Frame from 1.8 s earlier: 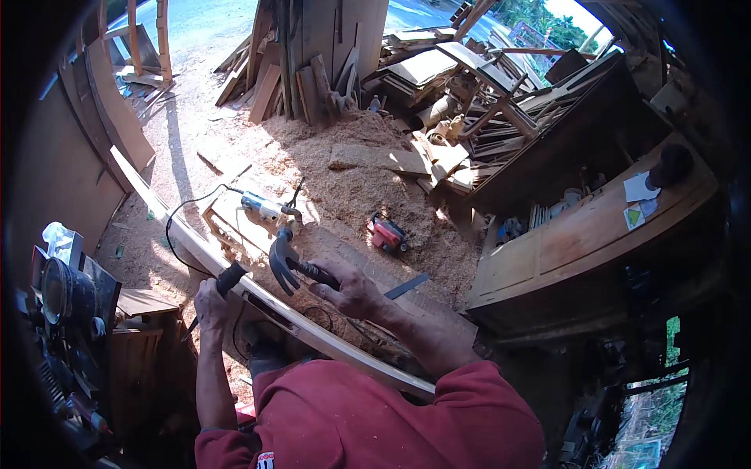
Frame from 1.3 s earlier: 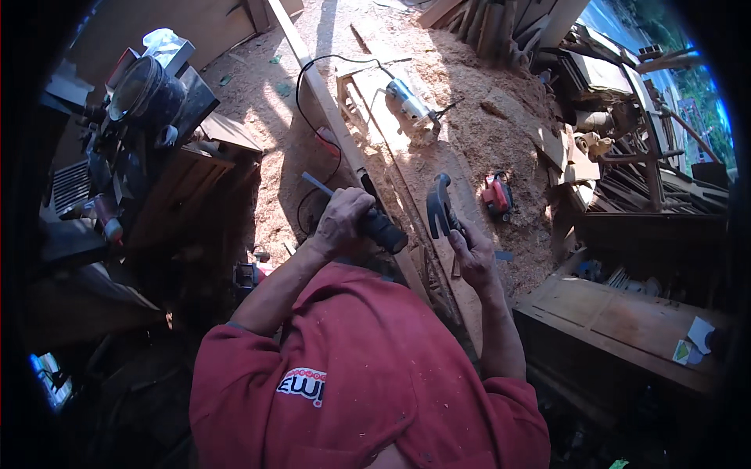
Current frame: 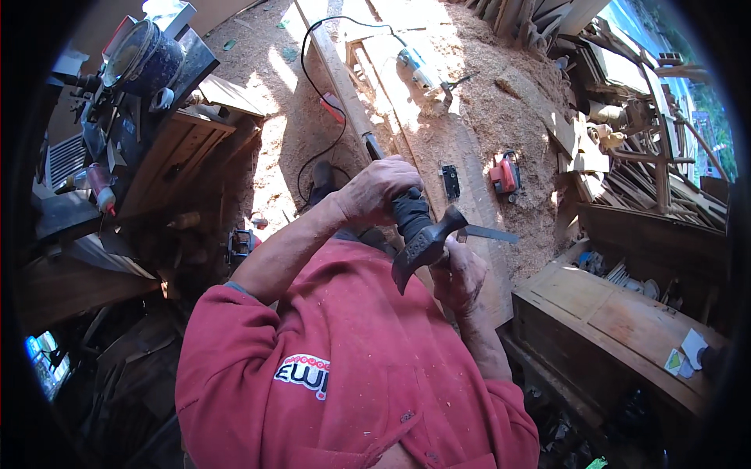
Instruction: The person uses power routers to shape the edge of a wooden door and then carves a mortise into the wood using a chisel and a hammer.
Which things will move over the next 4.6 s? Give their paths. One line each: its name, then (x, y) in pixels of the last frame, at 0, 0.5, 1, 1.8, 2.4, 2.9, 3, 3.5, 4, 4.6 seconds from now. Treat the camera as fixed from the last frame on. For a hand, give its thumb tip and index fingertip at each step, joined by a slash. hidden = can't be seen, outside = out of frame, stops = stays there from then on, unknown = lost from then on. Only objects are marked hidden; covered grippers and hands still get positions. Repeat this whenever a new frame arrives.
claw hammer: (434, 245) (441, 252) (452, 252) (478, 269) (477, 270) (454, 284) (445, 270) (452, 277) (484, 276) (484, 313)
chisel with black wrapped handle: (400, 197) (405, 200) (403, 205) (407, 228) (408, 222) (413, 215) (413, 215) (414, 210) (419, 213) (407, 192)
left hand: (405, 215)/(416, 192) (407, 219)/(417, 200) (409, 219)/(415, 211) (402, 237)/(418, 229) (399, 239)/(414, 221) (406, 234)/(423, 213) (408, 233)/(422, 213) (403, 227)/(424, 207) (422, 221)/(436, 203) (423, 201)/(424, 181)
right hand: (429, 261)/(448, 240) (437, 265)/(451, 244) (448, 270)/(459, 250) (467, 272)/(475, 269) (471, 274)/(473, 269) (446, 276)/(462, 264) (440, 276)/(456, 265) (440, 271)/(455, 267) (469, 284)/(481, 275) (459, 295)/(482, 279)

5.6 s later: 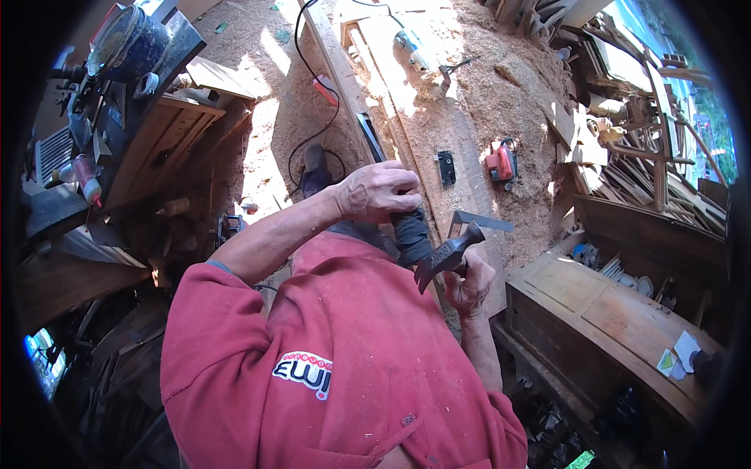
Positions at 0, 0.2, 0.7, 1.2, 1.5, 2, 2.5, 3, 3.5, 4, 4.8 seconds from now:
claw hammer: (451, 257) (465, 253) (458, 241) (452, 234) (454, 229) (444, 232) (457, 219) (460, 217) (459, 175) outside (489, 14)
chisel with black wrapped handle: (401, 209) (370, 120) (338, 102) (325, 96) (305, 46) (315, 55) (318, 58) (325, 55) (338, 61) (349, 60) (315, 32)
left hand: (400, 205)/(413, 200) (389, 123)/(382, 106) (366, 111)/(340, 107) (356, 110)/(333, 100) (329, 32)/(329, 26) (332, 48)/(331, 45) (340, 46)/(343, 42) (346, 45)/(349, 40) (363, 56)/(360, 53) (373, 69)/(368, 65) (333, 9)/(333, 18)
right hand: (439, 267)/(458, 255) (451, 263)/(466, 249) (447, 252)/(461, 239) (438, 248)/(453, 235) (448, 242)/(456, 230) (434, 246)/(449, 236) (448, 235)/(460, 219) (447, 234)/(462, 219) (458, 196)/(474, 165) (410, 43)/outside (502, 42)/(503, 12)

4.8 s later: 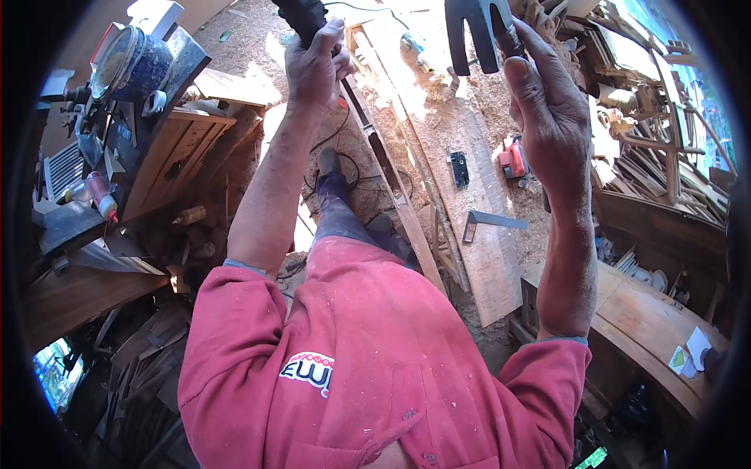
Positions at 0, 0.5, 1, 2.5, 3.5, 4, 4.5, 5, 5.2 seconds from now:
claw hammer: (498, 29) (468, 42) (464, 46) (461, 41) (454, 49) (470, 56) (484, 38) (496, 23) outside
chisel with black wrapped handle: (323, 47) (337, 53) (353, 49) (373, 53) (392, 45) (392, 51) (391, 49) (386, 53) (383, 60)
left hand: (338, 23)/(339, 31) (359, 37)/(350, 44) (370, 38)/(364, 24) (395, 36)/(391, 23) (416, 58)/(411, 35) (420, 52)/(413, 31) (422, 48)/(409, 42) (419, 54)/(406, 45) (413, 62)/(403, 49)
right hand: (512, 61)/(511, 25) (483, 73)/(484, 36) (476, 80)/(479, 42) (476, 71)/(479, 32) (465, 88)/(474, 38) (481, 95)/(487, 44) (496, 74)/(499, 35) (505, 60)/(511, 20) (500, 20)/outside

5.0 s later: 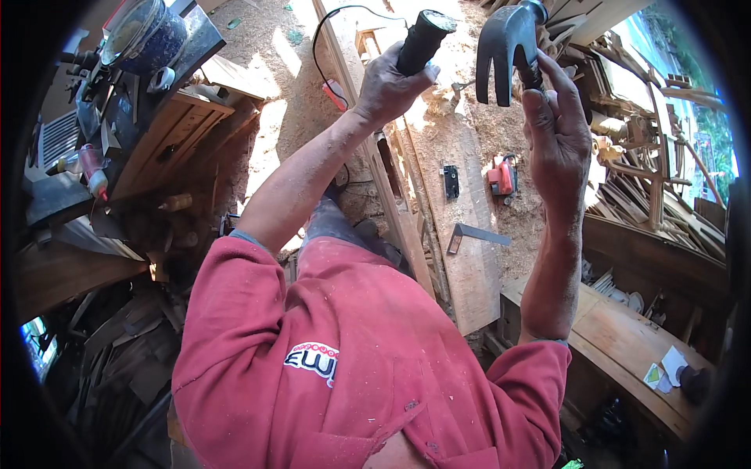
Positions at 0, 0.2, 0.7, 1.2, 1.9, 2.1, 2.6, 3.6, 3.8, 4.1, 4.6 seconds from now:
claw hammer: (522, 59) (526, 42) (448, 83) (556, 92) (486, 65) (441, 76) (449, 89) (457, 215) (462, 213) (475, 202) (471, 200)
chisel with black wrapped handle: (407, 66) (404, 72) (384, 91) (411, 89) (392, 62) (392, 68) (377, 85) (417, 218) (419, 214) (461, 150) (459, 104)
left hand: (439, 71)/(426, 60) (432, 78)/(424, 64) (421, 93)/(416, 74) (437, 98)/(425, 77) (424, 65)/(414, 57) (422, 68)/(414, 60) (410, 90)/(402, 70) (432, 231)/(437, 223) (433, 224)/(443, 215) (476, 171)/(481, 144) (496, 126)/(474, 99)
right hand: (526, 93)/(535, 57) (532, 60)/(540, 20) (477, 80)/(475, 22) (559, 57)/(554, 1) (522, 37)/outside (504, 31)/outside (469, 77)/(450, 15) (453, 226)/(463, 213) (456, 222)/(462, 218) (471, 211)/(477, 202) (470, 209)/(475, 198)

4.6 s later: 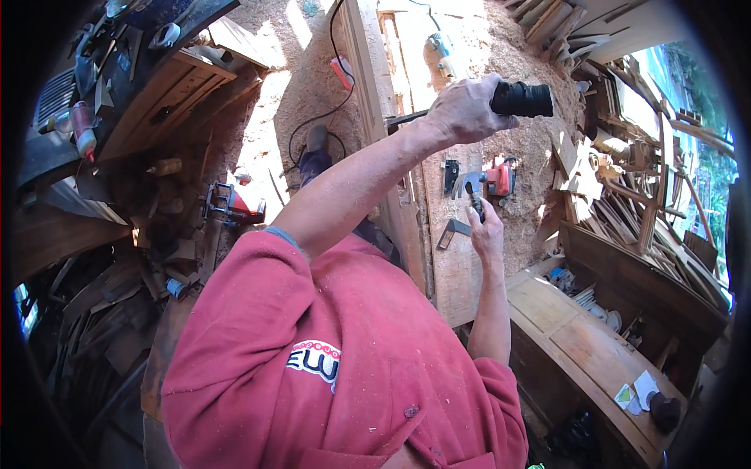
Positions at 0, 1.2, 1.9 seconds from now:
claw hammer: (475, 200) (464, 242) (453, 260)
chisel with black wrapped handle: (483, 103) (340, 148) (443, 206)
left hand: (519, 132)/(500, 101) (353, 165)/(350, 139) (445, 223)/(447, 219)
right hand: (471, 209)/(478, 199) (464, 237)/(474, 228) (463, 226)/(454, 193)

